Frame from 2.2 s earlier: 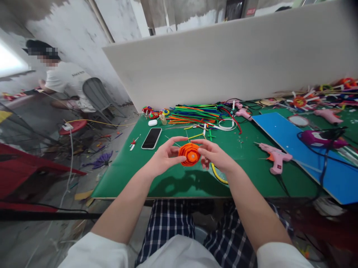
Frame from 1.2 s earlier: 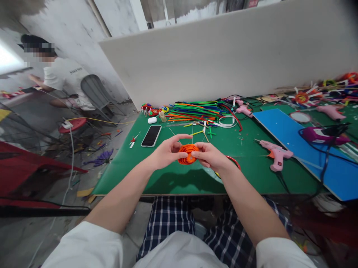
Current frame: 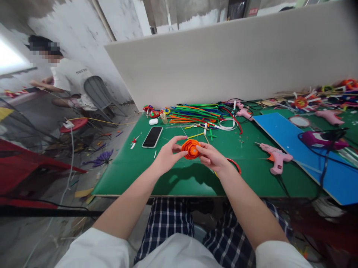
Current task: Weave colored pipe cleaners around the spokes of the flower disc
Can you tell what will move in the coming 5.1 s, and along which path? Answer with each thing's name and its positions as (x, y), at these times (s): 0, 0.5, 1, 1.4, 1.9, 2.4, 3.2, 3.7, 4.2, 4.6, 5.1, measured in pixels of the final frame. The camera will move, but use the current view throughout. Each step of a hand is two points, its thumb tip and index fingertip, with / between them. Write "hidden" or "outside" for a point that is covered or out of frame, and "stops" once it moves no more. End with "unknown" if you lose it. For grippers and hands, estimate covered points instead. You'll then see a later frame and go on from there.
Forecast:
right hand: (198, 147)/(195, 147) (196, 147)/(193, 147) (199, 145)/(197, 146) (201, 142)/(199, 143) (200, 143)/(199, 143) (200, 143)/(199, 143) (203, 145)/(201, 147) (204, 142)/(203, 144) (202, 144)/(202, 146) (204, 142)/(203, 144) (201, 144)/(201, 146)

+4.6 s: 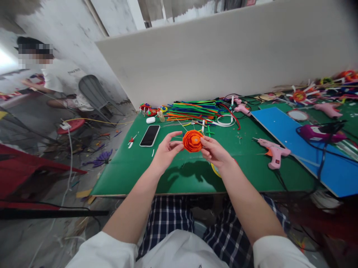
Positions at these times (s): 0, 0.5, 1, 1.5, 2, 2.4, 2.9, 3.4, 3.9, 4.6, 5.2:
orange woven flower disc with spokes: (193, 141) (190, 141) (189, 141) (188, 143) (191, 139) (182, 148) (168, 143) (174, 141) stops
long red pipe cleaner: hidden hidden hidden hidden hidden hidden hidden hidden hidden (191, 105) (215, 93)
scissors with red and yellow handles: (218, 167) (218, 167) (218, 167) (218, 167) (218, 167) (218, 167) (211, 160) (212, 149) (210, 140) stops
left hand: (184, 145)/(182, 133) (185, 148)/(181, 135) (181, 147)/(178, 134) (184, 145)/(180, 134) (178, 143)/(177, 135) (176, 147)/(182, 144) (170, 141)/(169, 136) (176, 142)/(178, 136) (175, 141)/(177, 135) (169, 133)/(175, 132) (169, 141)/(177, 131)
right hand: (201, 139)/(200, 141) (199, 140)/(198, 143) (198, 140)/(196, 143) (195, 144)/(193, 145) (197, 141)/(196, 140) (191, 155)/(180, 154) (204, 152)/(204, 146) (209, 151)/(206, 150) (193, 118)/(193, 119) (195, 109)/(197, 110) (192, 113)/(189, 117)

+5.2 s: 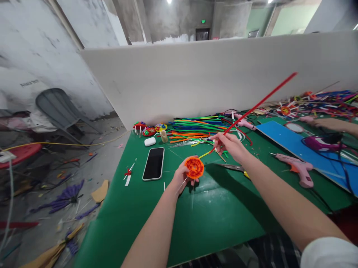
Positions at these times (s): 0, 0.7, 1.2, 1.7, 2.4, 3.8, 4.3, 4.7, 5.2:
orange woven flower disc with spokes: (194, 167) (204, 172) (203, 177) stops
long red pipe cleaner: (249, 112) (248, 135) (236, 138) (244, 148) (242, 152) (233, 155) (235, 155) (233, 156) (238, 153)
left hand: (190, 171)/(195, 156) (194, 172)/(202, 162) (203, 169)/(203, 167) (200, 166)/(202, 166) (194, 163)/(201, 164) (202, 169)/(199, 166) stops
right hand: (219, 134)/(212, 138) (215, 158)/(214, 167) (216, 154)/(212, 160) (221, 149)/(218, 152) (220, 150)/(218, 154) (218, 153)/(216, 157) (216, 155)/(214, 159) (216, 154)/(215, 158) (209, 163)/(204, 161)

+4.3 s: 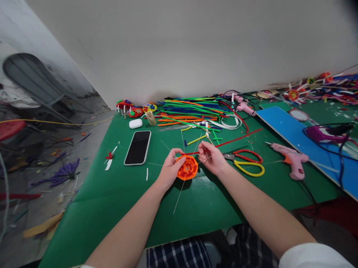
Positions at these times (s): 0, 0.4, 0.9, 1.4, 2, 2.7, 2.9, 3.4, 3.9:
long red pipe cleaner: (225, 144) (223, 146) (228, 142) (238, 146) (238, 154) (238, 148) (237, 148) (241, 154) (240, 153)
right hand: (204, 143)/(201, 147) (204, 142)/(202, 146) (194, 152)/(190, 149) (192, 155)/(188, 152) (194, 152)/(190, 149) (193, 152)/(189, 150) (194, 152)/(189, 150) (191, 155)/(188, 153) (192, 155)/(192, 154)

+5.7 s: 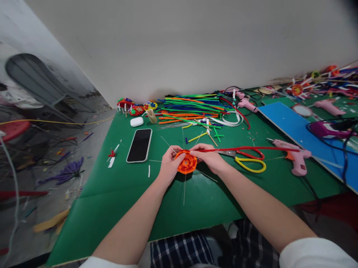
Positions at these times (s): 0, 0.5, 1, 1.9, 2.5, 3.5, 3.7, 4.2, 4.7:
orange woven flower disc with spokes: (186, 162) (187, 162) (198, 164) (201, 168) (199, 174) (197, 177) (196, 178) (199, 180) (201, 178)
long red pipe cleaner: (242, 148) (242, 150) (254, 139) (274, 146) (283, 151) (279, 150) (278, 148) (276, 144) (273, 138)
left hand: (186, 154)/(182, 151) (186, 155)/(182, 151) (185, 157)/(191, 153) (197, 157)/(196, 155) (196, 162)/(192, 164) (190, 167)/(186, 172) (189, 166)/(184, 171) (196, 171)/(183, 174) (196, 169)/(184, 172)
right hand: (193, 152)/(191, 151) (192, 153)/(192, 153) (202, 152)/(202, 152) (205, 154)/(205, 154) (202, 160)/(201, 160) (199, 163)/(199, 163) (199, 163)/(198, 163) (201, 164)/(200, 164) (203, 164)/(203, 163)

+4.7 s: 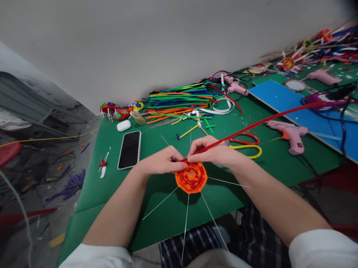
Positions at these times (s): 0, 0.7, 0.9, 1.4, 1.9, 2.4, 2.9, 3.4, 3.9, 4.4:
orange woven flower disc with spokes: (191, 176) (191, 177) (191, 177) (192, 176) (191, 175) (189, 169) (192, 142) (189, 152) stops
long red pipe cleaner: (262, 121) (256, 122) (263, 122) (258, 126) (255, 128) (252, 132) (264, 141) (251, 138) (249, 139) (236, 82)
left hand: (185, 167)/(173, 172) (180, 169)/(173, 171) (180, 168)/(174, 170) (181, 167)/(175, 171) (181, 166)/(176, 170) (182, 161)/(174, 165) (178, 135)/(188, 134) (188, 143)/(187, 144) stops
right hand: (191, 161)/(191, 159) (189, 162)/(189, 161) (189, 162)/(189, 160) (189, 161)/(189, 160) (189, 159)/(189, 158) (188, 155)/(189, 154) (199, 131)/(199, 132) (193, 141)/(194, 140) stops

